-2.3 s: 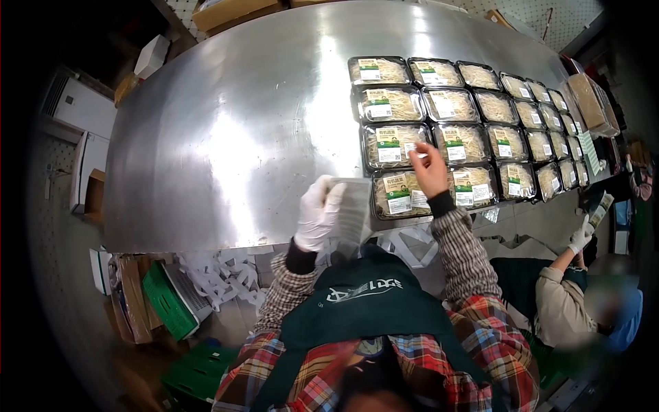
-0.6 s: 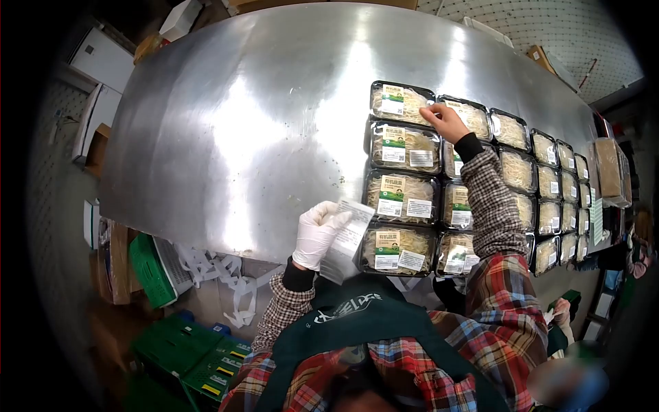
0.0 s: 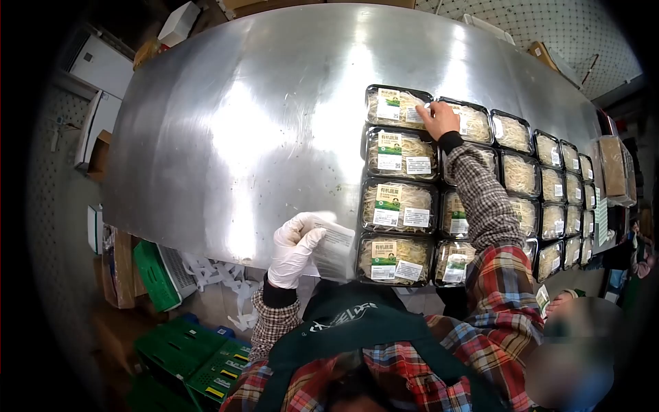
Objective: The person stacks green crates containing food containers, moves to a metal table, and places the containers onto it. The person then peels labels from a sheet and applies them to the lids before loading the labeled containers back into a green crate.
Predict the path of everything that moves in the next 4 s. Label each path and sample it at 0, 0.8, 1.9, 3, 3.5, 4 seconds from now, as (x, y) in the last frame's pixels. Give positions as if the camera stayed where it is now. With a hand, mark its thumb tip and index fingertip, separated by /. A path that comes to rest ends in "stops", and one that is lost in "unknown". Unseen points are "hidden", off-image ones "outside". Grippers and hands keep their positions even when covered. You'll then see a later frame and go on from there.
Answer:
label backing strip: (335, 247) (384, 262) (394, 282) (388, 306) (396, 324) (377, 373)
white printed label: hidden hidden hidden hidden (416, 326) (512, 285)
left hand: (325, 231)/(328, 219) (387, 239)/(395, 234) (396, 274)/(407, 270) (383, 302)/(396, 288) (416, 330)/(414, 319) (369, 375)/(380, 372)
right hand: (417, 109)/(431, 113) (491, 139)/(495, 142) (494, 176)/(500, 182) (485, 223)/(501, 225) (418, 326)/(417, 317) (519, 291)/(521, 293)

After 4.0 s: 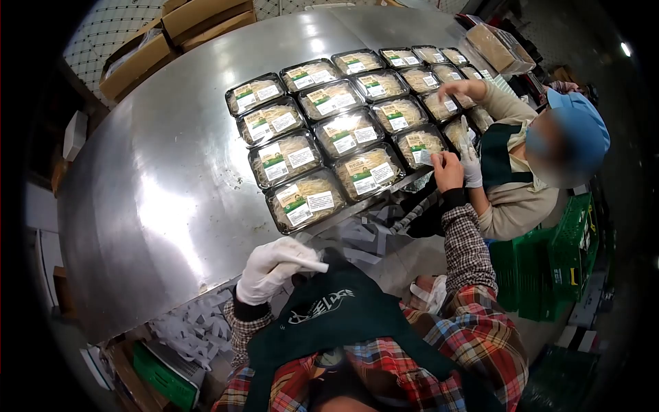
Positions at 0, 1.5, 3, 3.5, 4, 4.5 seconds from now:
label backing strip: (307, 264) (379, 176) (362, 164) (354, 153) (344, 151) (351, 173)
white printed label: (425, 158) hidden (432, 142) stops
white printed label: hidden hidden hidden (352, 139) (338, 138) (375, 57)
left hand: (299, 269)/(310, 263) (378, 174)/(380, 160) (362, 156)/(359, 146) (346, 131)/(342, 144) (345, 136)/(334, 132) (347, 175)/(352, 170)
right hand: (434, 156)/(440, 159) (413, 112)/(420, 108) (389, 82)/(396, 82) (361, 139)/(354, 140) (350, 140)/(345, 143) (378, 53)/(383, 56)

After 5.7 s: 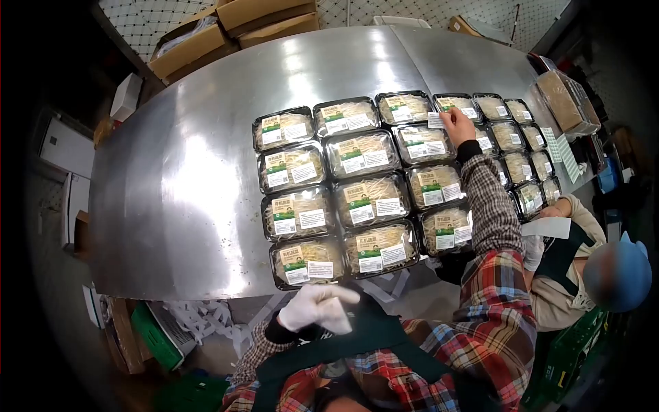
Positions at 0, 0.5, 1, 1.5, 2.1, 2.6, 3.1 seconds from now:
label backing strip: (334, 313) (286, 310) (263, 306) (261, 299) hidden hidden hidden
white printed label: (437, 121) (425, 111) hidden hidden (441, 392) (499, 395) hidden
left hand: (343, 311)/(351, 296) (267, 307)/(268, 303) (257, 294)/(260, 295) (260, 287)/(263, 287) (280, 281)/(284, 280) (392, 332)/(386, 330) (555, 346)/(557, 337)
right hand: (441, 114)/(448, 118) (430, 111)/(433, 99) (425, 250)/(427, 239) (401, 371)/(403, 367) (439, 405)/(440, 402) (498, 401)/(500, 399) (551, 397)/(555, 398)

